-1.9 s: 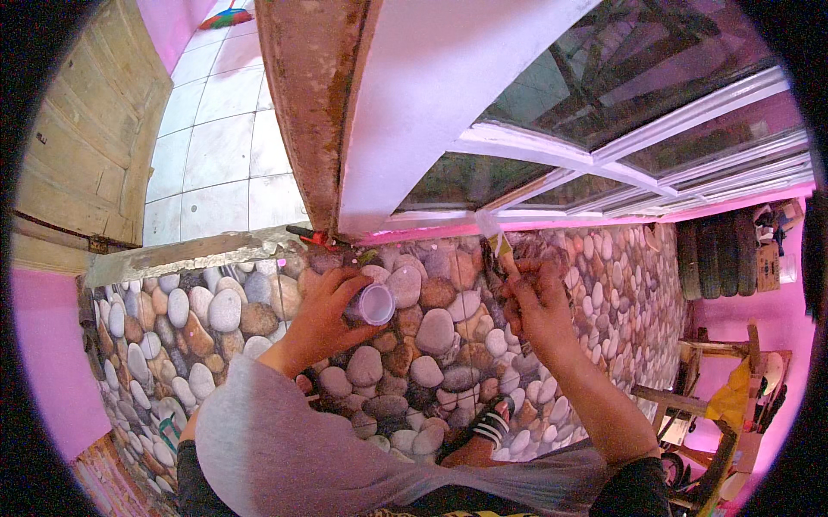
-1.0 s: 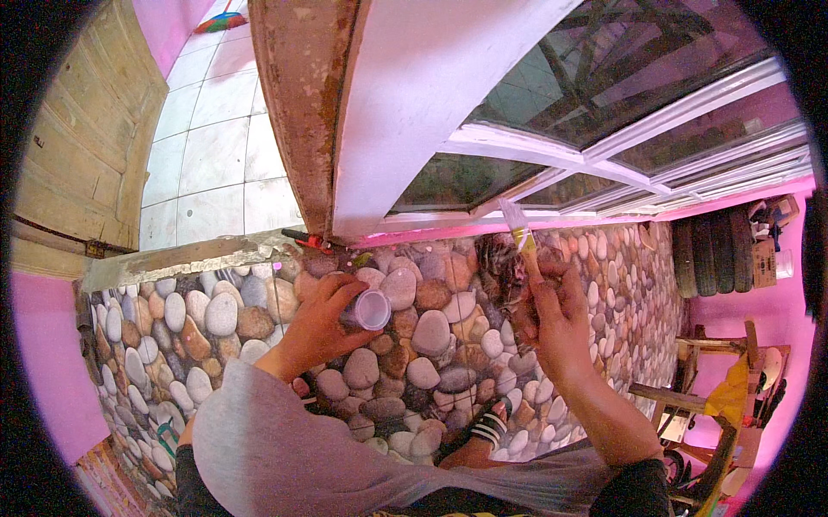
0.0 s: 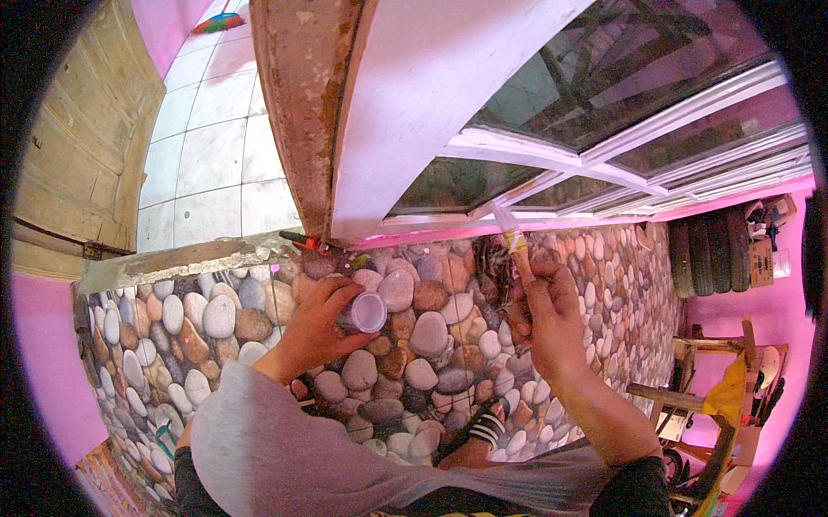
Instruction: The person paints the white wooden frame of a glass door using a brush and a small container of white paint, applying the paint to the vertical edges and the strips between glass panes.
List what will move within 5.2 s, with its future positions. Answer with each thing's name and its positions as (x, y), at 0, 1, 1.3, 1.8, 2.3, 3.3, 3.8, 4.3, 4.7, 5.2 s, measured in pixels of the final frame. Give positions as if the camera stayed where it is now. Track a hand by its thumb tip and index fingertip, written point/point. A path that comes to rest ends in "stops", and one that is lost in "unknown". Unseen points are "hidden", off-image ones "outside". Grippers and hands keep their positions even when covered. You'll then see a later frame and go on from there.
paintbrush with wooden handle: (516, 244) (546, 231) (571, 227) (575, 228) (485, 260) (494, 248) (543, 233) (499, 283) (419, 278) (426, 259)
left hand: (370, 334)/(361, 290) (371, 336)/(360, 291) (370, 336)/(358, 291) (367, 336)/(355, 290) (367, 337)/(357, 291) (368, 337)/(358, 291) (369, 339)/(358, 293) (367, 341)/(357, 298) stops
right hand: (525, 277)/(525, 272) (558, 273)/(555, 260) (583, 270)/(577, 258) (583, 280)/(580, 267) (503, 282)/(498, 283) (510, 266)/(505, 267) (561, 266)/(556, 259) (519, 310)/(518, 306) (437, 301)/(436, 292) (439, 283)/(439, 277)

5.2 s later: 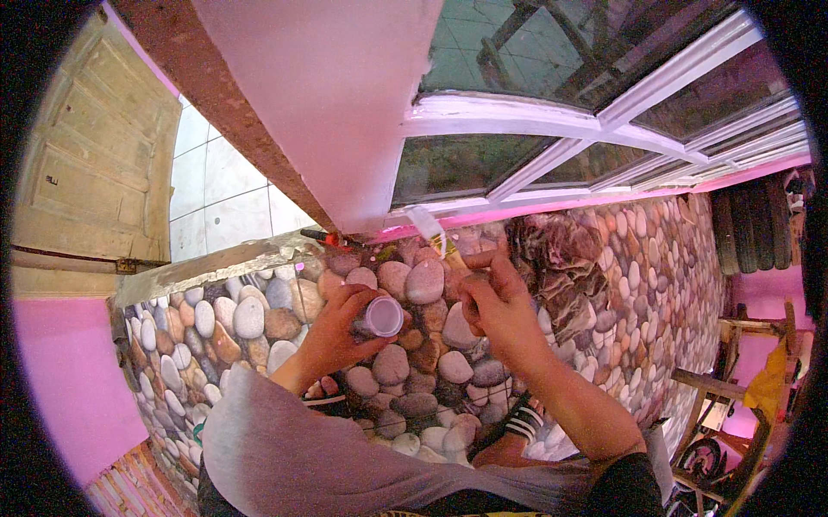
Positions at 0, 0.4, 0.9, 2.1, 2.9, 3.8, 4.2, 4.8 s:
paintbrush with wooden handle: (446, 249) (491, 240) (421, 265) (443, 246) (546, 212) (582, 207) (601, 221) (596, 213)
small paint can: (380, 317) (381, 317) (372, 320) (372, 321) hidden (363, 315) (351, 324) (473, 368)
right hand: (461, 275)/(462, 268) (499, 268)/(499, 264) (446, 289)/(445, 279) (487, 293)/(478, 270) (560, 264)/(547, 250) (596, 257)/(590, 247) (620, 254)/(611, 243) (616, 245)/(599, 233)

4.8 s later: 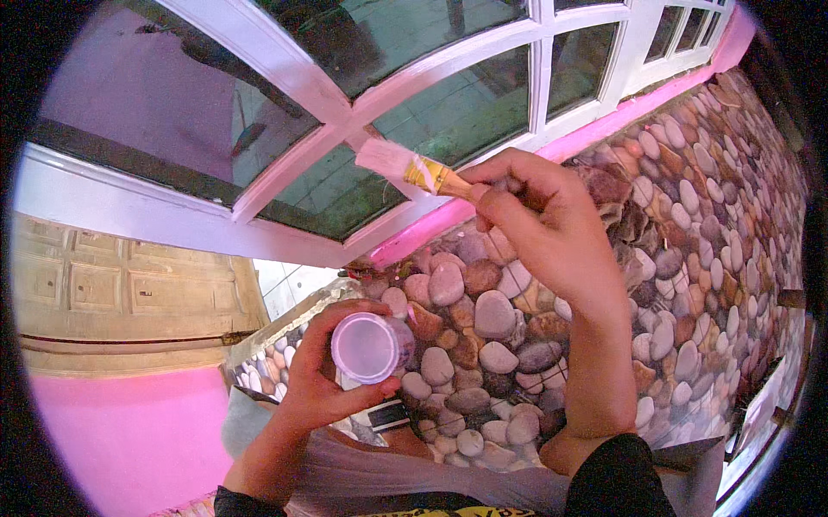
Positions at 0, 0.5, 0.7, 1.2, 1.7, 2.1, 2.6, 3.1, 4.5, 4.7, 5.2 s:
paintbrush with wooden handle: (431, 177) (436, 150) (462, 133) (450, 151) (542, 97) (500, 116) (491, 124) (490, 121) (550, 86) (573, 82) (574, 76)
small paint can: (370, 348) (355, 340) (356, 340) (358, 341) (363, 337) (361, 338) (362, 341) (364, 341) stops
right hand: (476, 193)/(468, 190) (474, 166)/(467, 168) (497, 154)/(487, 156) (495, 172)/(486, 170) (570, 128)/(555, 127) (536, 142)/(525, 144) (534, 150)/(527, 142) (532, 145)/(528, 135) (578, 114)/(568, 113) (604, 110)/(591, 117) (598, 105)/(586, 110)

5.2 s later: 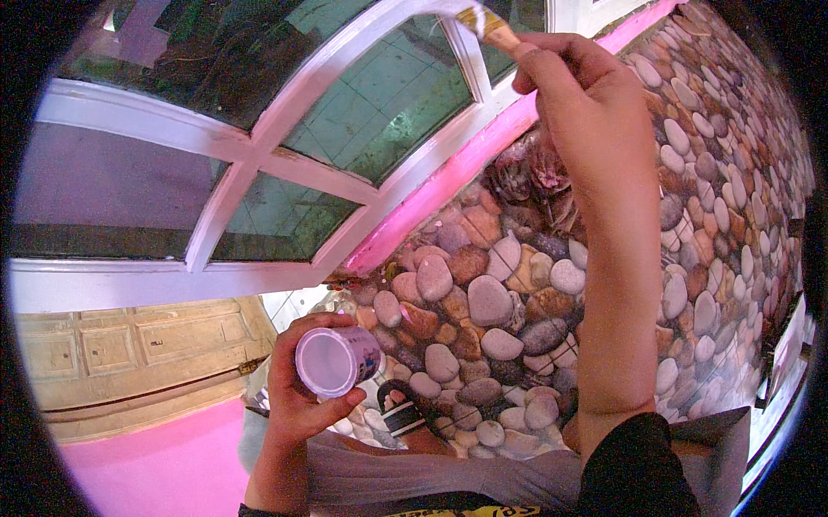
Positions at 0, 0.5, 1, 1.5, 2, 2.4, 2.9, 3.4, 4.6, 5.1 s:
paintbrush with wooden handle: (486, 26) (505, 23) (494, 26) (518, 8) outside (580, 2) outside (531, 13) outside outside
small paint can: (335, 361) (337, 358) (341, 350) (350, 341) (351, 336) (352, 336) (353, 337) stops
left hand: (367, 398)/(322, 321) (368, 394)/(322, 319) (370, 386)/(326, 310) (376, 376)/(335, 303) (379, 370)/(340, 301) (379, 369)/(340, 301) (382, 370)/(341, 300) (383, 370)/(343, 298) stops
right hand: (521, 50)/(516, 61) (550, 48)/(537, 58) (531, 37)/(527, 60) (561, 19)/(544, 37) (584, 9)/(567, 28) (610, 22)/(598, 40) (586, 13)/(573, 33) (576, 27)/(559, 47) (606, 7)/(595, 26) (598, 9)/(588, 28)

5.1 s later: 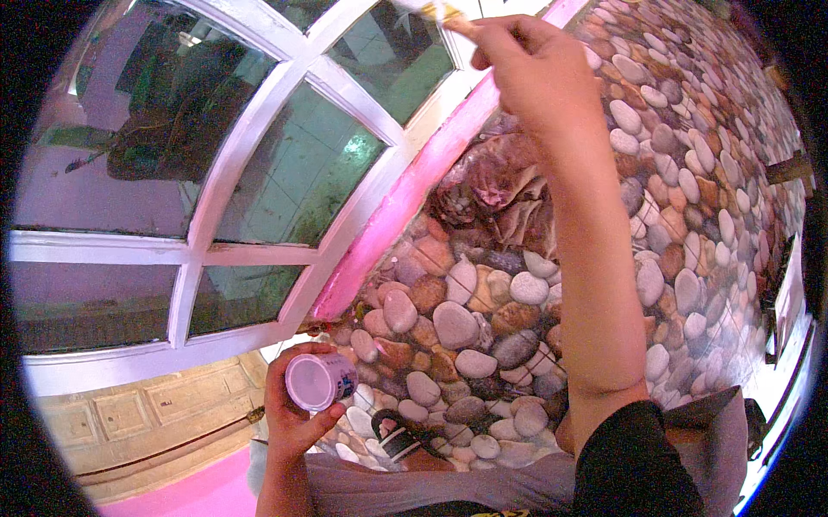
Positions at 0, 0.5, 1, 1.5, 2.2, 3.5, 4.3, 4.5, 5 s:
paintbrush with wooden handle: (445, 17) (410, 25) (364, 105) (322, 355) (314, 348) (406, 66) (392, 58) (416, 25) outside
small paint can: (318, 381) (319, 382) (317, 371) (318, 353) (326, 351) stops
left hand: (346, 408)/(304, 347) (344, 409)/(303, 349) (346, 394)/(300, 344) (350, 373)/(301, 331) (349, 369)/(307, 330) (354, 364)/(308, 324) stops
right hand: (475, 18)/(476, 41) (446, 36)/(440, 46) (420, 108)/(423, 103) (369, 362)/(350, 344) (340, 367)/(337, 348) (445, 73)/(451, 78) (425, 64)/(435, 72) (450, 34)/(456, 44) (497, 2)/(504, 12)

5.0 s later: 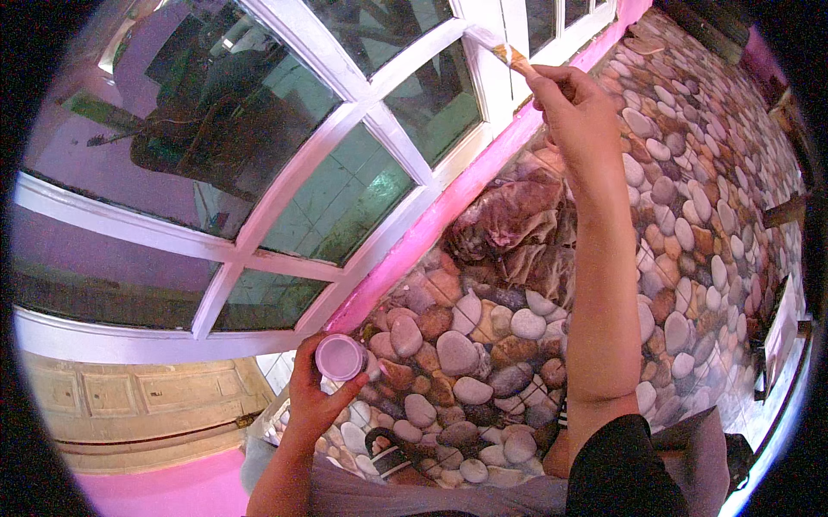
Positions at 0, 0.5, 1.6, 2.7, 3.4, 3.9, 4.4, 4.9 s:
paintbrush with wooden handle: (510, 57) (477, 77) (500, 79) (601, 5) outside outside (550, 3) (549, 1)
small paint can: (340, 358) (339, 359) (343, 360) (377, 349) (434, 336) stops
left hand: (365, 379)/(328, 336) (364, 381)/(328, 339) (367, 385)/(328, 338) (401, 366)/(361, 328) (455, 356)/(422, 317) (455, 354)/(420, 319) (458, 357)/(425, 318) (459, 356)/(426, 315)
right hand: (527, 72)/(531, 77) (506, 95)/(510, 95) (521, 101)/(520, 103) (613, 15)/(611, 21) (584, 5)/(580, 7) (597, 6)/(594, 13) (572, 10)/(567, 19) (565, 9)/(560, 20)

